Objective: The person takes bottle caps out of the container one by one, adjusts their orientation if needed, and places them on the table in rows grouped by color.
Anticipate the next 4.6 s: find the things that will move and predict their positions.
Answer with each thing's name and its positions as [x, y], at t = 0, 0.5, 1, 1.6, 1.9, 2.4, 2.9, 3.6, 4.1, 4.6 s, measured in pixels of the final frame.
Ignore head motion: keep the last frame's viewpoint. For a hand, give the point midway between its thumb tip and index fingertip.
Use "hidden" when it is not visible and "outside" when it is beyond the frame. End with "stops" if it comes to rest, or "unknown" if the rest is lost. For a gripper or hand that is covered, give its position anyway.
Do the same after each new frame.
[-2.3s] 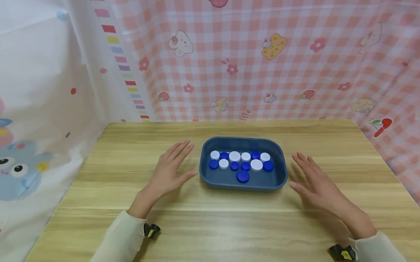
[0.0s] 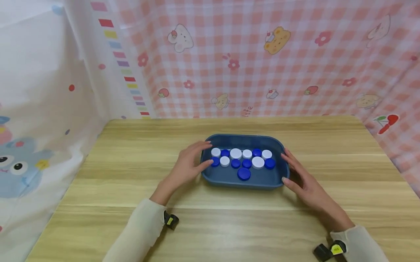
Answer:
white bottle cap: [216, 152] [216, 152] [216, 152] [216, 152] [216, 152] [216, 153] [216, 153] [217, 150] [223, 151] [223, 167]
left hand: [211, 152] [208, 159] stops
right hand: [278, 166] [273, 153] [221, 145] [215, 148] [214, 149] [212, 150] [211, 152] [211, 150] [216, 151] [217, 168]

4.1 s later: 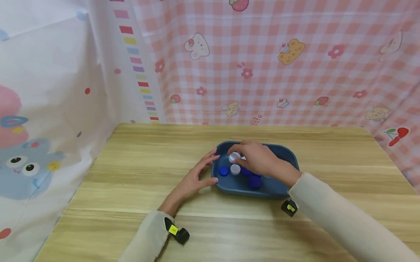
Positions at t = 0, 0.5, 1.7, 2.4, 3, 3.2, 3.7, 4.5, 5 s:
white bottle cap: [234, 157] [236, 173] [233, 220] [229, 215] stops
right hand: [228, 157] [231, 174] [227, 218] [225, 212] [225, 211] [225, 210] [224, 211] [226, 182] [223, 169]

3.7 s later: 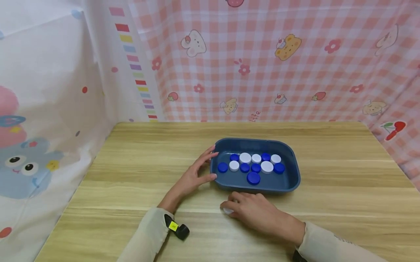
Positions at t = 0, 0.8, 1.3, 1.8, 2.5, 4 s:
right hand: [223, 207] [224, 178] [221, 166] stops

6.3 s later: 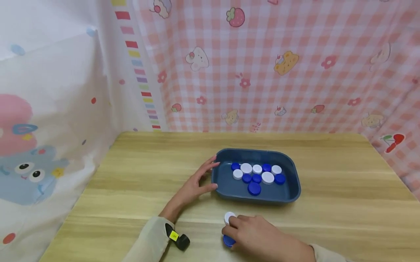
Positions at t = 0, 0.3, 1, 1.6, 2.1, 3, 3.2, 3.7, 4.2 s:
right hand: [225, 238] [225, 242] [225, 245] [224, 245] [223, 234] [230, 178] [230, 173] stops

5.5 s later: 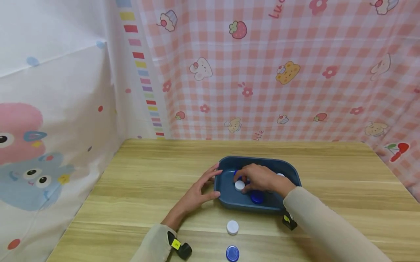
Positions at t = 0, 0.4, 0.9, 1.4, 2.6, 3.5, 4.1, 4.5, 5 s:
white bottle cap: [240, 186] [240, 185] [240, 184] [243, 185] [247, 222] [246, 229] stops
right hand: [235, 185] [235, 185] [236, 184] [239, 186] [243, 221] stops

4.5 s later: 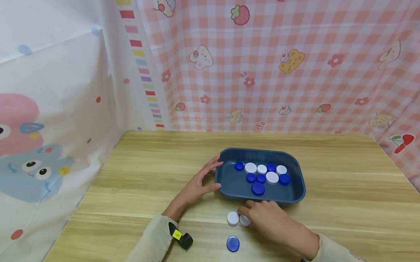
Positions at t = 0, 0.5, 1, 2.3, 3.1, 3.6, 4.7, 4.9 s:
right hand: [241, 214] [241, 214] [243, 213] [241, 167] [237, 165] [235, 166] stops

